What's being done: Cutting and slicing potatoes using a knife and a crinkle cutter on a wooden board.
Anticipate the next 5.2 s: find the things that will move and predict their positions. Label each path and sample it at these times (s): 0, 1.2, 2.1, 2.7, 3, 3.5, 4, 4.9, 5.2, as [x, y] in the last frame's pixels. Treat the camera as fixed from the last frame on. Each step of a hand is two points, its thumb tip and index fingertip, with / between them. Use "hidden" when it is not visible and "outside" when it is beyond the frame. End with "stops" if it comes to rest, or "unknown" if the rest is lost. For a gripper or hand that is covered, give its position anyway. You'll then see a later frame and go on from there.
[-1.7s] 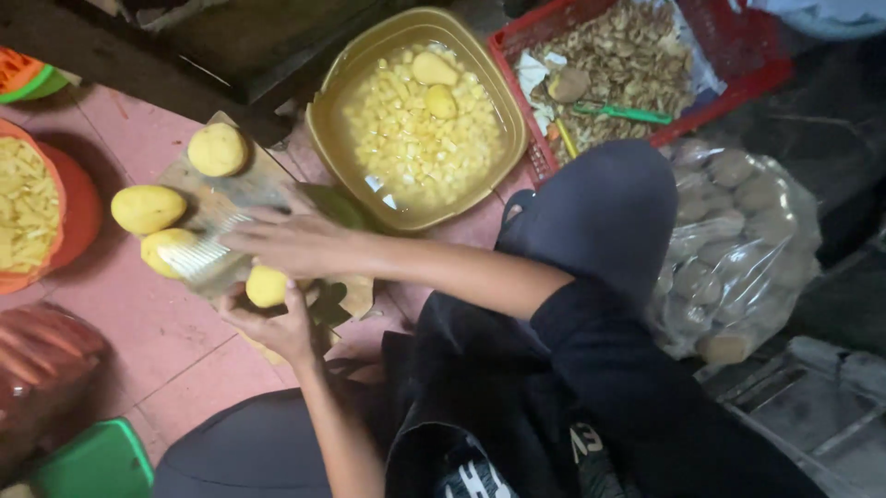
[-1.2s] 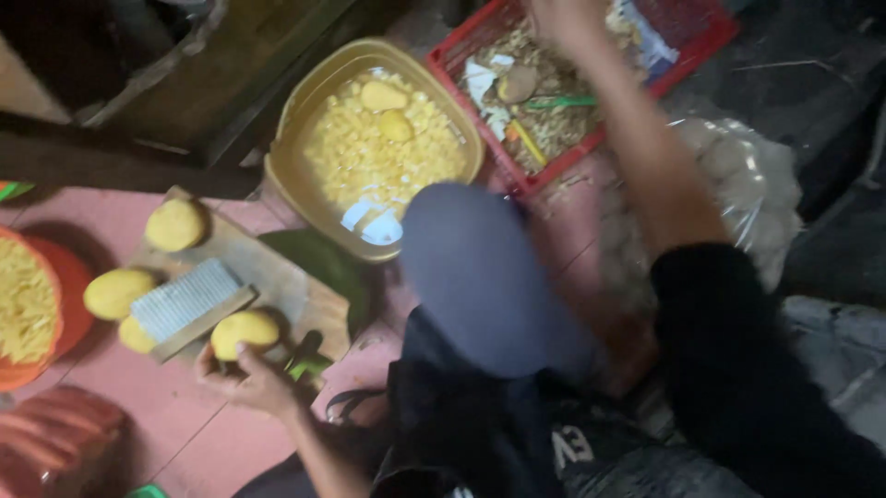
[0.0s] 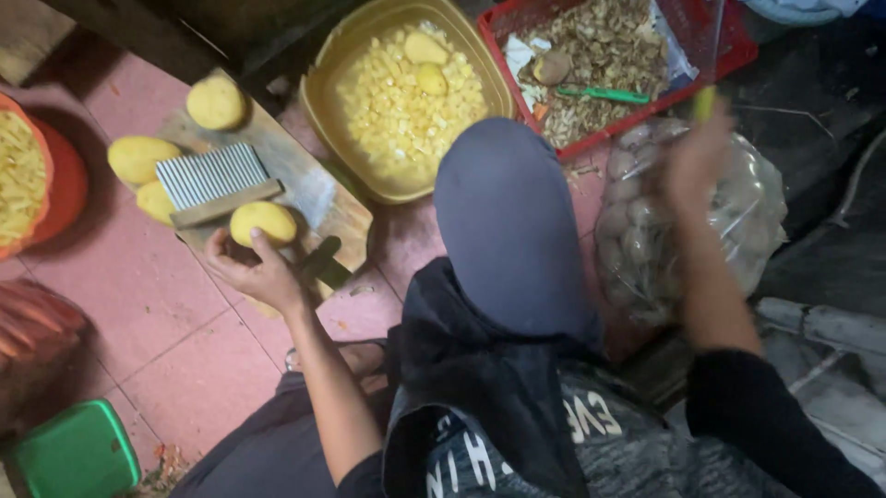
crinkle cutter with wooden handle: [217, 184] [97, 159] outside hidden hidden hidden hidden hidden hidden
knife with yellow handle: [712, 69] hidden outside outside [295, 144] [280, 148] [322, 191] [328, 204] [306, 223]
peeled potato: [263, 224] [290, 220] [290, 220] [290, 220] [292, 202] [290, 160] [239, 231] [243, 232] [229, 239]
left hand: [253, 231]/[224, 231] [93, 184]/[71, 186] outside [187, 186]/[168, 173] [300, 220]/[223, 223] [300, 174]/[229, 165] [231, 273]/[175, 227] [256, 260]/[165, 238] [237, 259]/[153, 253]
right hand: [685, 144]/[698, 124] outside outside outside [352, 165]/[349, 149] [326, 178]/[305, 143] [372, 192]/[349, 147] [362, 211]/[354, 151] [352, 221]/[353, 186]

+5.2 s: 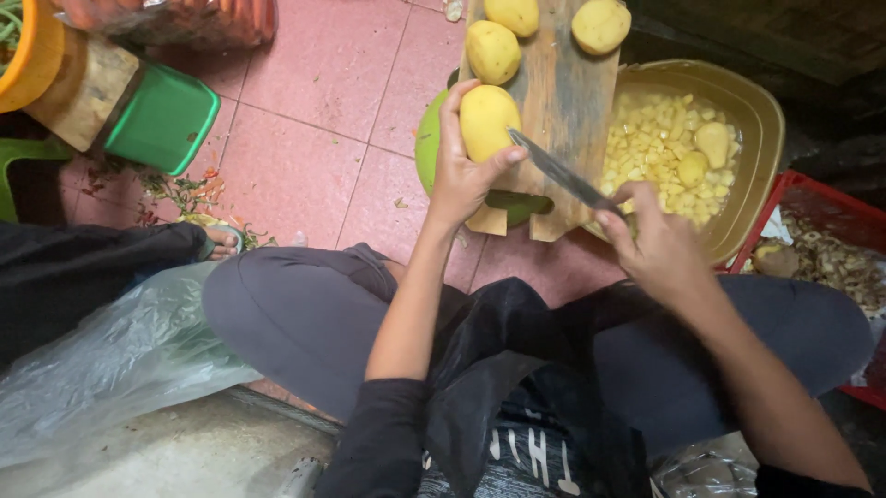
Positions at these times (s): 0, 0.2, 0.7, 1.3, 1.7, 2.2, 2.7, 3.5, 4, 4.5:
knife with yellow handle: [570, 180] [550, 180] [372, 170] [523, 172] [482, 181] [482, 187] [477, 189] [368, 167] [372, 172] [366, 191]
peeled potato: [489, 123] [469, 126] [406, 150] [353, 173] [384, 150] [400, 152] [397, 152] [416, 146] [405, 148] [395, 150]
left hand: [529, 154]/[480, 83] [507, 143]/[444, 89] [350, 208]/[372, 123] [289, 168]/[336, 135] [327, 155]/[374, 129] [405, 184]/[382, 117] [397, 176]/[381, 117] [403, 202]/[390, 123] [347, 157]/[384, 128] [345, 165]/[377, 143]
right hand: [601, 215]/[627, 194] [590, 197]/[580, 192] [428, 193]/[407, 145] [514, 220]/[512, 239] [513, 204]/[534, 151] [513, 213]/[538, 148] [500, 216]/[524, 160] [428, 189]/[416, 125] [422, 188]/[406, 134] [409, 216]/[396, 156]

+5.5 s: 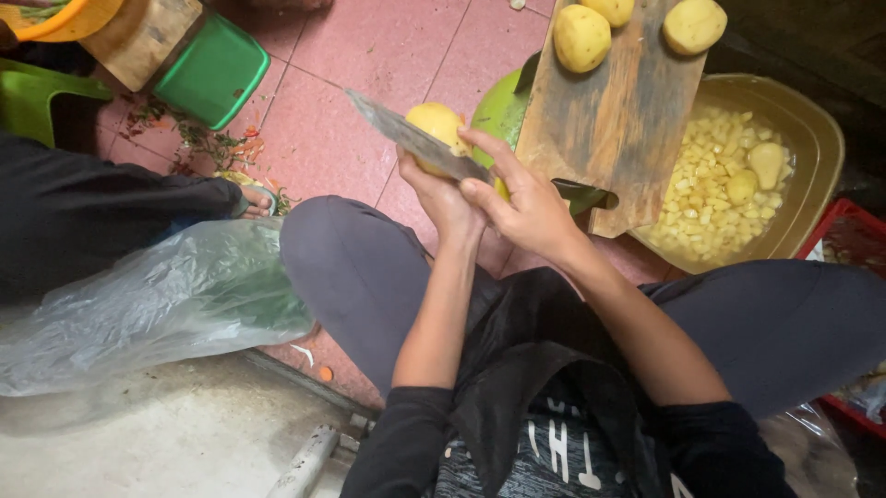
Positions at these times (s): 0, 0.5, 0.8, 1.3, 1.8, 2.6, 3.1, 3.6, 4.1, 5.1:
knife with yellow handle: [429, 148] [429, 123] [517, 145] [584, 190] [655, 237] [637, 187] [633, 284] [610, 276] [673, 183] [672, 134]
peeled potato: [436, 134] [424, 148] [402, 145] [463, 157] [512, 165] [612, 227] [542, 170] [561, 136] [608, 122] [609, 120]
left hand: [400, 152]/[427, 128] [400, 165]/[428, 138] [363, 163]/[386, 123] [456, 150]/[444, 115] [452, 139]/[507, 118] [565, 195]/[620, 176] [499, 164]/[527, 122] [546, 111]/[564, 102] [603, 111]/[600, 83] [607, 122]/[603, 114]
right hand: [467, 190]/[467, 136] [461, 171]/[461, 145] [549, 180]/[529, 207] [539, 274]/[542, 246] [602, 287]/[599, 276] [679, 247]/[693, 204] [606, 316]/[586, 318] [584, 308]/[585, 300] [669, 235]/[681, 227] [667, 190]/[684, 194]

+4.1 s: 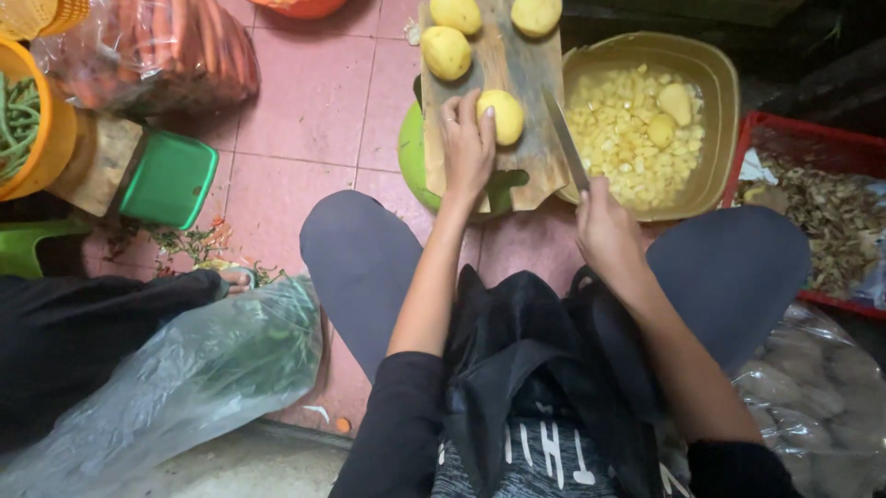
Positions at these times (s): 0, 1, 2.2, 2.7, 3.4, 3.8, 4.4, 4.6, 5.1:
knife with yellow handle: [569, 149] [550, 110] [511, 117] [520, 137] [560, 145] [535, 54] [565, 28] [576, 77] [551, 129]
peeled potato half: hidden hidden hidden hidden hidden [526, 96] [517, 64] stops
left hand: [491, 110]/[480, 89] [493, 118]/[488, 113] [494, 123]/[491, 118] [496, 121]/[493, 117] [512, 135]/[481, 102] [500, 131]/[495, 94] [501, 122]/[484, 92] [518, 163]/[495, 93] [520, 151]/[491, 92]
right hand: [584, 194]/[592, 183] [565, 156]/[581, 155] [534, 158]/[547, 161] [532, 161]/[538, 156] [583, 192]/[601, 194] [526, 118]/[552, 78] [567, 88]/[594, 51] [590, 133]/[603, 100] [572, 177]/[593, 181]

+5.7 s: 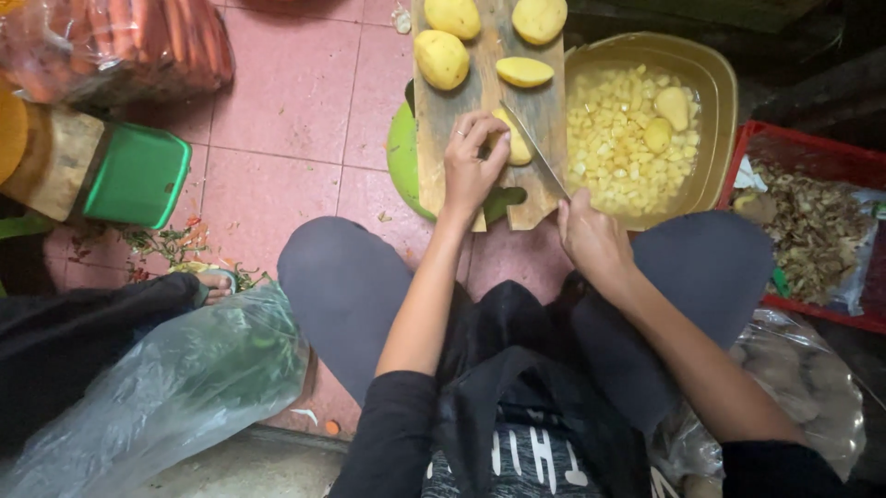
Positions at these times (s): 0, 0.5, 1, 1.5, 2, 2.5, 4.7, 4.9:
peeled potato: [512, 138] [512, 137] [508, 138] [509, 132] [517, 129] [518, 134] [539, 113] [541, 127]
left hand: [505, 136]/[501, 130] [504, 140]/[500, 134] [512, 151]/[515, 133] [501, 146]/[497, 130] [508, 146]/[505, 134] [512, 151]/[505, 129] [537, 123]/[537, 102] [537, 136]/[539, 117]
right hand: [561, 205]/[581, 209] [546, 189]/[566, 187] [544, 191]/[568, 189] [559, 207]/[582, 206] [544, 195]/[563, 197] [545, 195]/[564, 180] [817, 113]/[814, 123] [868, 230]/[853, 242]

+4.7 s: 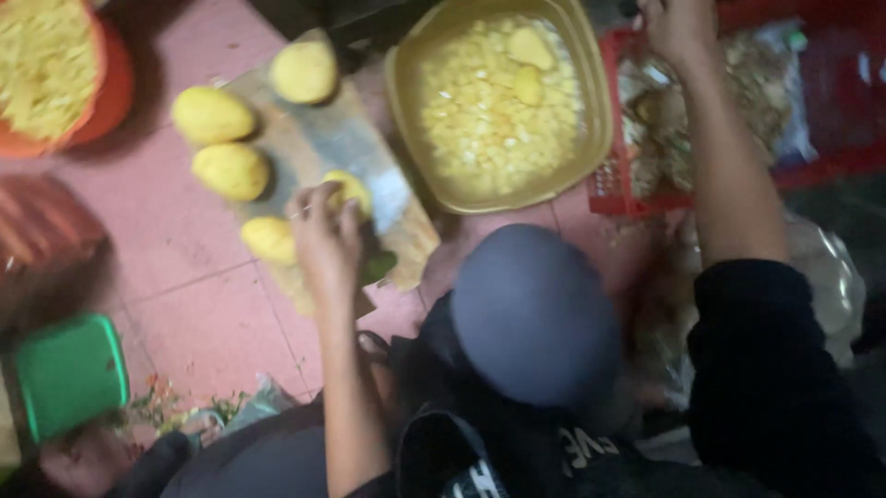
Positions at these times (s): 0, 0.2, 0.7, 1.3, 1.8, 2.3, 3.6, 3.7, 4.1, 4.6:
peeled potato: [346, 195] [357, 206] [348, 213] [325, 212] [328, 212] [331, 213] [336, 204] [336, 206] [339, 200] [341, 198]
left hand: [350, 206]/[335, 186] [359, 217]/[347, 199] [348, 218]/[332, 203] [334, 222]/[312, 211] [325, 222]/[315, 216] [324, 220]/[318, 216] [324, 214]/[318, 210] [325, 212]/[319, 209] [326, 205]/[321, 208] [330, 205]/[324, 201]
right hand: outside/[648, 2] [760, 77]/[751, 95] [698, 62]/[697, 59] outside [505, 67]/[510, 54] [470, 213]/[439, 169] [493, 110]/[477, 120] [480, 105]/[464, 115] [427, 161]/[418, 137] [523, 138]/[514, 129]

